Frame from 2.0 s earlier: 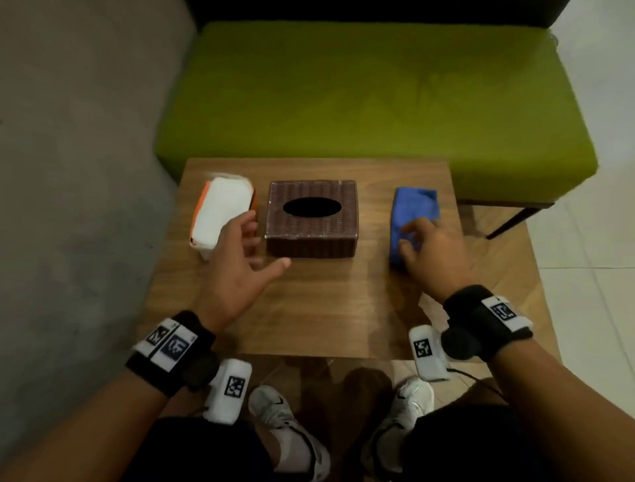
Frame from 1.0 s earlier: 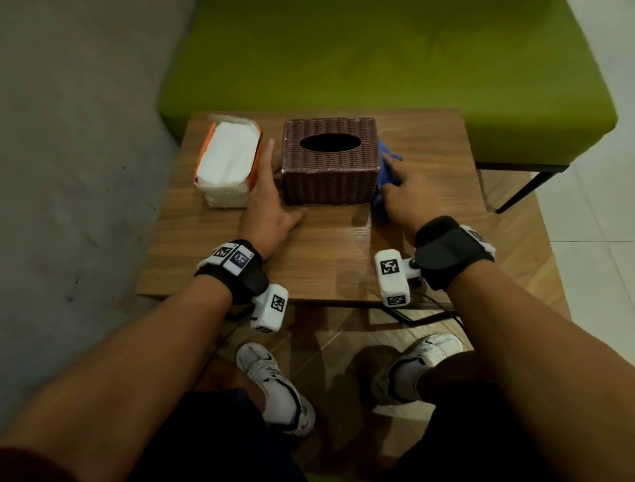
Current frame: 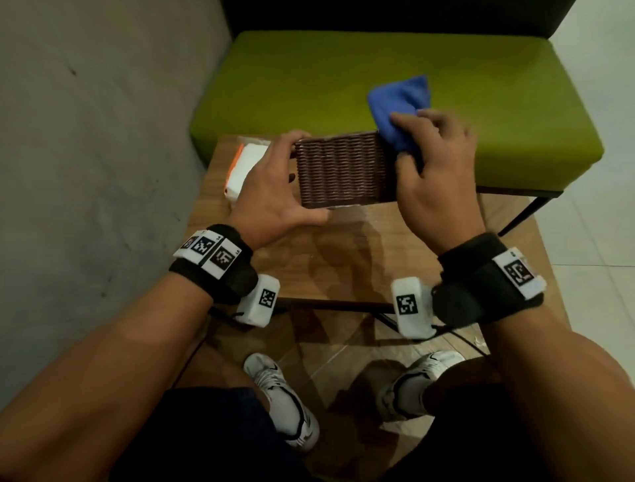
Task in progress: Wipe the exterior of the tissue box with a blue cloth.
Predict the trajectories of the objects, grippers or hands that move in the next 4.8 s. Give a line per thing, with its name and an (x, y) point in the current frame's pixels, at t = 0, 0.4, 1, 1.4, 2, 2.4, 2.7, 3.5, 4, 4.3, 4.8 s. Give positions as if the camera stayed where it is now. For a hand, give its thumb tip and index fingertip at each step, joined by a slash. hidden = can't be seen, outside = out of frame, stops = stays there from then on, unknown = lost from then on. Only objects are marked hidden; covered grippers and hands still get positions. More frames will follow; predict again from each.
brown woven tissue box: (345, 170) (380, 180) (366, 196) (368, 206) (370, 203) (382, 183) (360, 195) (372, 212) (378, 208) (381, 200) (375, 189)
blue cloth: (400, 111) (362, 142) (401, 186) (401, 199) (428, 194) (397, 143) (389, 164) (397, 203) (445, 201) (438, 204) (417, 199)
left hand: (333, 211)/(310, 141) (350, 217)/(330, 152) (341, 237)/(327, 164) (343, 249)/(331, 173) (344, 254)/(330, 171) (374, 203)/(342, 156) (355, 229)/(334, 154) (347, 234)/(346, 176) (350, 237)/(346, 174) (350, 224)/(338, 132) (356, 158)/(342, 135)
right hand: (410, 153)/(397, 120) (341, 176)/(332, 136) (413, 173)/(403, 162) (415, 177)/(412, 157) (404, 181)/(417, 145) (379, 183)/(377, 139) (386, 180)/(373, 127) (392, 231)/(373, 185) (442, 187)/(430, 152) (432, 195)/(433, 156) (403, 208)/(410, 169)

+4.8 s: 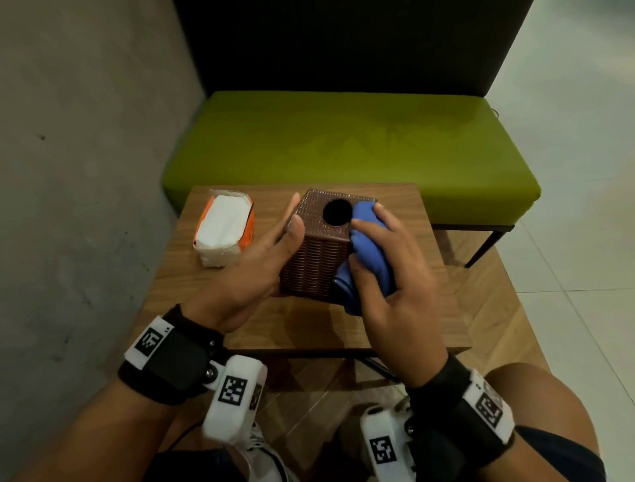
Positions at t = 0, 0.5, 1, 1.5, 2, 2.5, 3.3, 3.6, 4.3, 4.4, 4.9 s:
brown woven tissue box: (329, 244) (322, 248) (322, 241) (327, 228) (320, 252) (317, 244) (313, 229) (302, 246) (311, 249) (312, 247) (329, 245)
blue cloth: (365, 254) (364, 217) (310, 260) (300, 250) (333, 238) (391, 245) (359, 248) (355, 231) (364, 236) (349, 257) (316, 260)
left hand: (306, 221)/(300, 193) (293, 238)/(307, 228) (285, 227)/(305, 227) (278, 215)/(308, 221) (269, 224)/(291, 228) (262, 194)/(283, 214) (270, 208)/(283, 209) (277, 231)/(285, 223) (280, 215)/(289, 222) (284, 212)/(293, 221) (293, 203)/(301, 226)
right hand: (357, 261)/(359, 225) (360, 252)/(349, 211) (328, 292)/(305, 246) (317, 291)/(295, 252) (356, 275)/(329, 236) (390, 242)/(388, 205) (356, 284)/(353, 233) (370, 270)/(350, 227) (372, 270)/(358, 224) (343, 304)/(321, 256) (332, 301)/(303, 263)

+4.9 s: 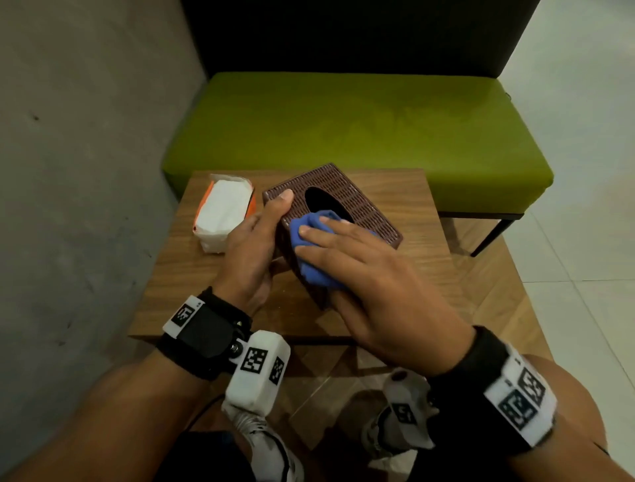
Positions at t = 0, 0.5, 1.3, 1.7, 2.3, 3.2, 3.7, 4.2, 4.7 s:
brown woven tissue box: (330, 231) (324, 249) (307, 242) (296, 242) (303, 247) (328, 223) (346, 248) (342, 261) (343, 252)
blue cloth: (316, 245) (359, 208) (367, 256) (357, 270) (359, 261) (315, 186) (369, 187) (365, 209) (322, 243)
left hand: (293, 186)/(302, 211) (281, 196)/(294, 200) (275, 201)/(289, 204) (260, 207)/(284, 205) (272, 221)/(289, 215) (313, 235)/(287, 191) (317, 221)/(301, 200) (305, 210)/(311, 221) (303, 199)/(311, 225)
right hand: (332, 288)/(302, 249) (371, 235)/(347, 199) (371, 281)/(354, 235) (368, 313)/(345, 261) (361, 289)/(342, 242) (321, 236)/(291, 194) (375, 204)/(364, 167) (371, 232)/(369, 183) (330, 274)/(312, 253)

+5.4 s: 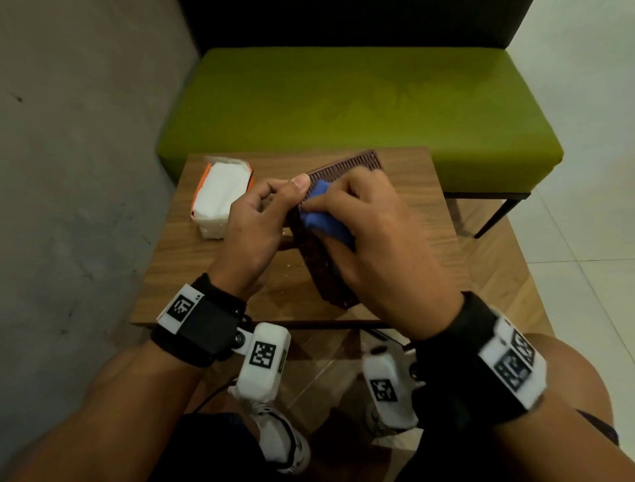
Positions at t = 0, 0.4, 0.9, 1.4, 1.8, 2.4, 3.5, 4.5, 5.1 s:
brown woven tissue box: (345, 227) (341, 222) (342, 230) (333, 219) (314, 197) (330, 214) (337, 196) (326, 200) (332, 199)
blue cloth: (324, 212) (313, 229) (326, 220) (327, 232) (403, 231) (411, 222) (359, 229) (398, 182) (402, 198)
left hand: (303, 181)/(304, 197) (293, 172)/(299, 196) (302, 186)/(301, 205) (290, 177)/(304, 194) (249, 160)/(281, 173) (272, 171)/(294, 187) (307, 194)/(310, 198) (285, 200)/(301, 189) (292, 208)/(296, 189)
right hand: (317, 225)/(317, 215) (320, 246)/(314, 235) (308, 218)/(314, 213) (315, 235)/(317, 226) (388, 236)/(381, 220) (396, 214)/(391, 199) (351, 235)/(353, 211) (395, 193)/(390, 173) (398, 206)/(394, 187)

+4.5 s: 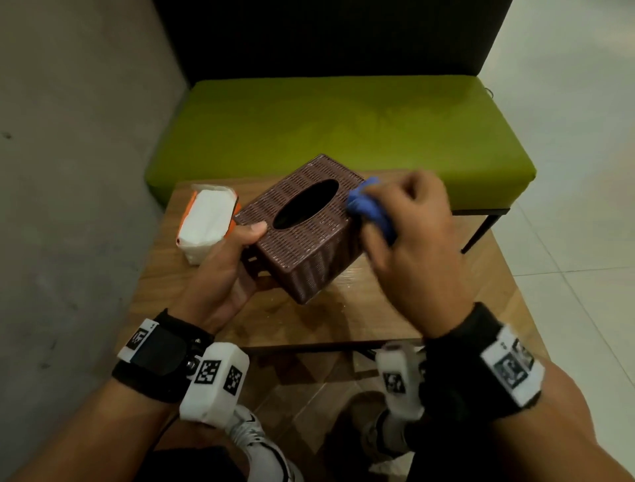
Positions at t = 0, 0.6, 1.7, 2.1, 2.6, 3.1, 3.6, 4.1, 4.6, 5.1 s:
brown woven tissue box: (305, 227) (310, 225) (326, 245) (328, 246) (329, 249) (330, 247) (320, 226) (318, 211) (325, 217) (319, 219)
blue cloth: (369, 209) (374, 224) (322, 227) (321, 222) (334, 216) (350, 206) (338, 254) (303, 254) (297, 262) (307, 246)
left hand: (264, 228)/(281, 216) (270, 236)/(276, 217) (300, 257)/(302, 227) (299, 257)/(303, 225) (304, 255)/(306, 226) (296, 256)/(305, 228) (280, 233)/(287, 224) (270, 215)/(292, 227) (272, 213)/(306, 231) (262, 215)/(295, 232)
right hand: (366, 220)/(361, 201) (370, 231)/(366, 214) (331, 239)/(317, 228) (332, 231)/(321, 227) (341, 227)/(323, 214) (353, 217)/(339, 205) (334, 275)/(325, 255) (309, 286)/(299, 251) (297, 299)/(285, 258) (322, 270)/(305, 229)

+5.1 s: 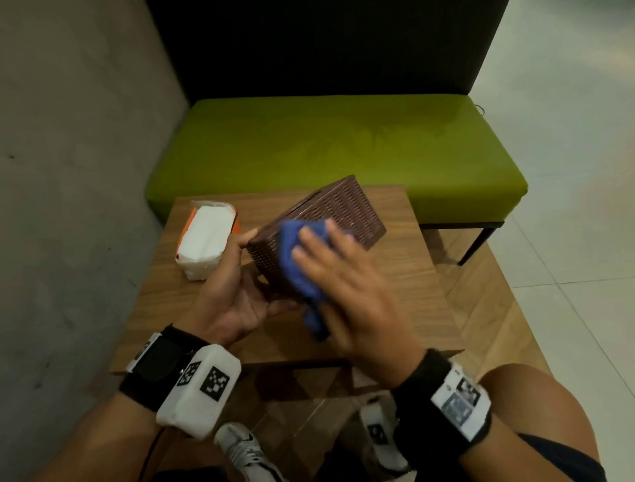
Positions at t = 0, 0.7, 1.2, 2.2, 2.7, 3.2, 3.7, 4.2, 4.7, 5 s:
brown woven tissue box: (317, 235) (309, 254) (302, 247) (304, 259) (300, 254) (298, 256) (299, 257) (321, 244) (321, 247) (312, 237)
blue cloth: (306, 262) (368, 251) (322, 250) (331, 242) (339, 250) (338, 240) (349, 231) (380, 228) (362, 221) (340, 240)
left hand: (261, 232)/(294, 248) (263, 213)/(282, 245) (262, 231)/(294, 245) (283, 224)/(307, 253) (267, 240)/(298, 250) (268, 244)/(297, 249) (272, 249)/(296, 250) (281, 211)/(294, 242) (292, 225)/(307, 256) (278, 229)/(304, 243)
right hand: (321, 287)/(304, 246) (364, 259)/(374, 220) (335, 287)/(318, 246) (340, 279)/(331, 230) (345, 264)/(339, 223) (352, 257)/(334, 216) (357, 251)/(350, 208) (381, 237)/(388, 199) (362, 254)/(364, 212) (350, 279)/(340, 232)

